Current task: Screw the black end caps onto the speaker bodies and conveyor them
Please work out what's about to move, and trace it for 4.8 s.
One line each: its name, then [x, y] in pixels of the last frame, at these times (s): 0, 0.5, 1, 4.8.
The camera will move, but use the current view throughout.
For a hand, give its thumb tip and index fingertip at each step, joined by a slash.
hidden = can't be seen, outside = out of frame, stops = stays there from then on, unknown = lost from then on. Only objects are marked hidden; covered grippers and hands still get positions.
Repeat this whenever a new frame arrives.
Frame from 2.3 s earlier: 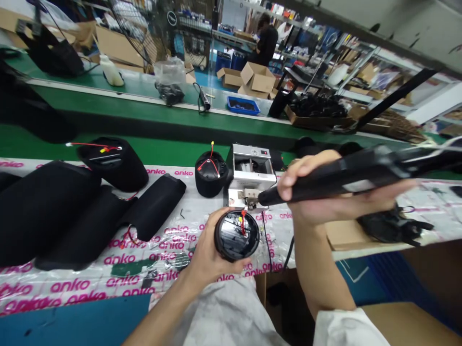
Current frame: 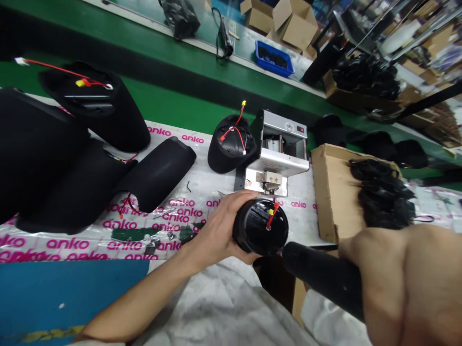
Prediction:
black electric screwdriver: hidden hidden [461, 229] [291, 222]
black cylindrical speaker body: [261, 227] [261, 228] [250, 233] [177, 58]
left hand: [266, 255]/[260, 196] [268, 257]/[259, 195] [226, 251]/[242, 230] [249, 132]/[255, 117]

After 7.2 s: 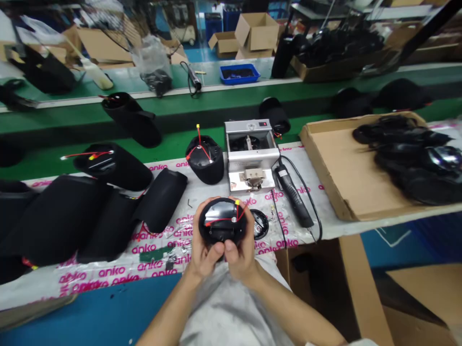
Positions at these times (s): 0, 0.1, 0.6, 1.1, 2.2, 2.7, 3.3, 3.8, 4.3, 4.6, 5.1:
black cylindrical speaker body: [222, 223] [222, 223] [224, 225] [224, 225] [232, 225] [231, 225] [232, 225] [232, 224] [224, 229] [225, 227] [217, 232]
black end cap with strap: [258, 224] [258, 224] [258, 224] [258, 224] [299, 197] [285, 193] [266, 201] [256, 210] [225, 223] [226, 222] [217, 228]
left hand: [222, 246]/[209, 203] [222, 241]/[208, 204] [222, 242]/[209, 205] [211, 244]/[196, 216] [249, 215]/[250, 218] [251, 217]/[252, 218] [247, 216]/[248, 216] [242, 212]/[242, 220] [210, 218]/[224, 193] [206, 215]/[224, 196] [194, 231]/[201, 217]
right hand: [225, 240]/[238, 203] [225, 238]/[238, 204] [224, 235]/[240, 204] [254, 233]/[251, 203] [317, 211]/[295, 167] [292, 213]/[285, 164] [274, 221]/[264, 171] [260, 236]/[251, 184] [221, 258]/[233, 185] [240, 224]/[251, 183] [234, 232]/[233, 211]

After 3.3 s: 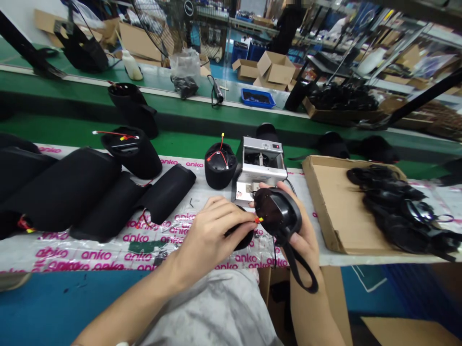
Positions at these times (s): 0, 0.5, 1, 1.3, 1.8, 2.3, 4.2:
black cylindrical speaker body: [240, 229] [239, 228] [232, 230] [231, 230] [223, 233] [226, 230] [227, 235]
black end cap with strap: [277, 211] [267, 218] [234, 226] [231, 225] [222, 230] [227, 225] [231, 230]
left hand: [255, 223]/[258, 222] [251, 219]/[250, 225] [222, 218]/[237, 198] [218, 215]/[234, 201] [202, 227]/[209, 216] [211, 220]/[221, 202] [277, 228]/[271, 229]
right hand: [284, 230]/[281, 185] [270, 241]/[268, 194] [226, 258]/[250, 192] [246, 230]/[261, 195] [240, 236]/[241, 216] [291, 204]/[294, 200] unknown

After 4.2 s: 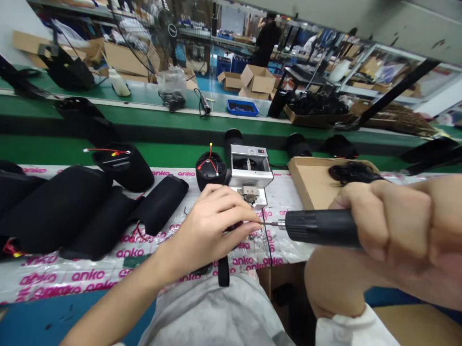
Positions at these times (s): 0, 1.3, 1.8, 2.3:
black electric screwdriver: hidden hidden [253, 174] [333, 200]
left hand: [263, 223]/[259, 225] [228, 202]/[241, 218] [228, 202]/[243, 216] [213, 213]/[233, 209]

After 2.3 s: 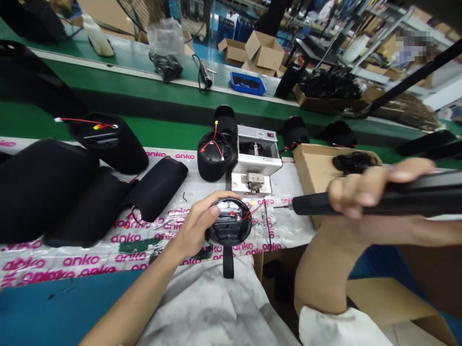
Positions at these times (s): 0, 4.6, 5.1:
left hand: [220, 203]/[239, 199] [219, 233]/[211, 205] [248, 252]/[205, 205]

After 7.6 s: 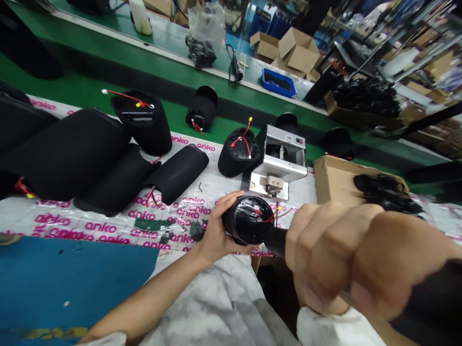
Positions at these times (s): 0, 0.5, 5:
black cylindrical speaker body: [248, 220] [248, 223] [211, 79]
black end cap with strap: [253, 218] [253, 221] [210, 55]
left hand: [260, 251]/[234, 201] [242, 262]/[244, 206] unknown

